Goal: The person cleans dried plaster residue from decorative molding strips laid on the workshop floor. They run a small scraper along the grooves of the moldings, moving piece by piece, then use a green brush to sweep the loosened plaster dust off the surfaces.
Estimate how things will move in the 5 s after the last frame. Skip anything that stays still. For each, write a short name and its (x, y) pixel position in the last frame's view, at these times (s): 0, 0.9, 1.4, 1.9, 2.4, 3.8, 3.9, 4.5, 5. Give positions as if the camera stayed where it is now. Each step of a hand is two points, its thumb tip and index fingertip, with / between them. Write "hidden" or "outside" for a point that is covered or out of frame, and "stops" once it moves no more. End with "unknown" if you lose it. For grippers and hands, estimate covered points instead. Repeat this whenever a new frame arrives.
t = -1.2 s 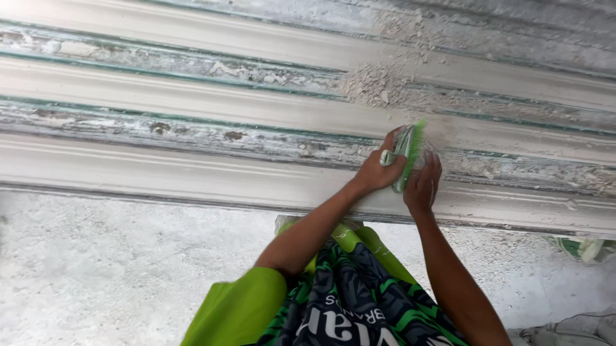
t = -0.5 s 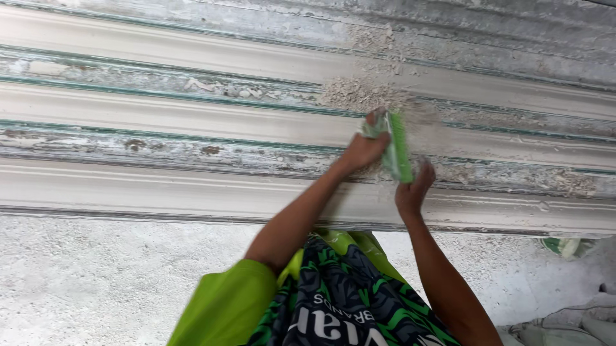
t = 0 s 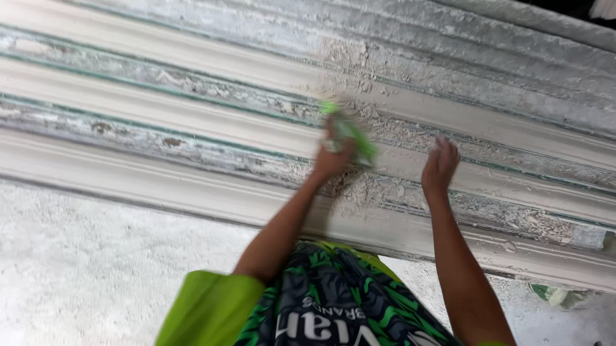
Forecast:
green hand brush: (346, 135) (330, 105) (395, 144) (418, 139) (320, 73) (389, 74) (459, 111) (350, 87) (238, 83)
left hand: (341, 128)/(324, 99) (311, 103)/(297, 76) (386, 140)/(381, 119) (412, 131)/(408, 99) (317, 48)/(313, 72) (394, 56)/(379, 40) (460, 88)/(456, 82) (355, 74)/(340, 38) (248, 60)/(218, 36)
right hand: (436, 142)/(439, 132) (431, 145)/(442, 128) (450, 135)/(461, 118) (442, 98)/(454, 79) (460, 93)/(453, 88) (484, 93)/(494, 72) (484, 93)/(491, 73) (455, 125)/(447, 124) (413, 152)/(421, 134)

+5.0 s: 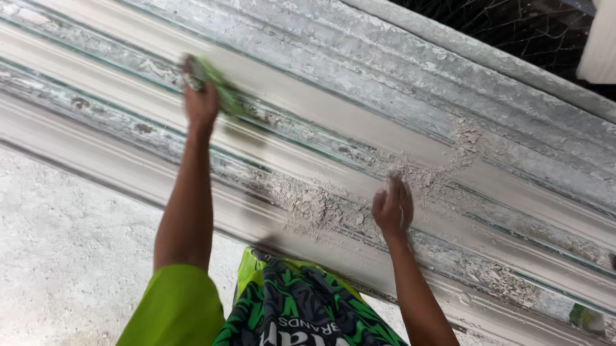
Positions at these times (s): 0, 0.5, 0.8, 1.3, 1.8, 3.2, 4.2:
green hand brush: (214, 85) (277, 103) (357, 206) (217, 159) (212, 152) (243, 174) (272, 241)
left hand: (225, 64)/(200, 36) (267, 109)/(255, 79) (338, 183)/(338, 163) (220, 159)/(208, 134) (207, 165)/(184, 143) (228, 173)/(234, 140) (270, 258)/(264, 229)
right hand: (386, 183)/(398, 166) (407, 203)/(416, 189) (387, 202)/(386, 206) (389, 228)/(394, 225) (403, 246)/(428, 240) (364, 280)/(354, 277) (358, 277)/(340, 271)

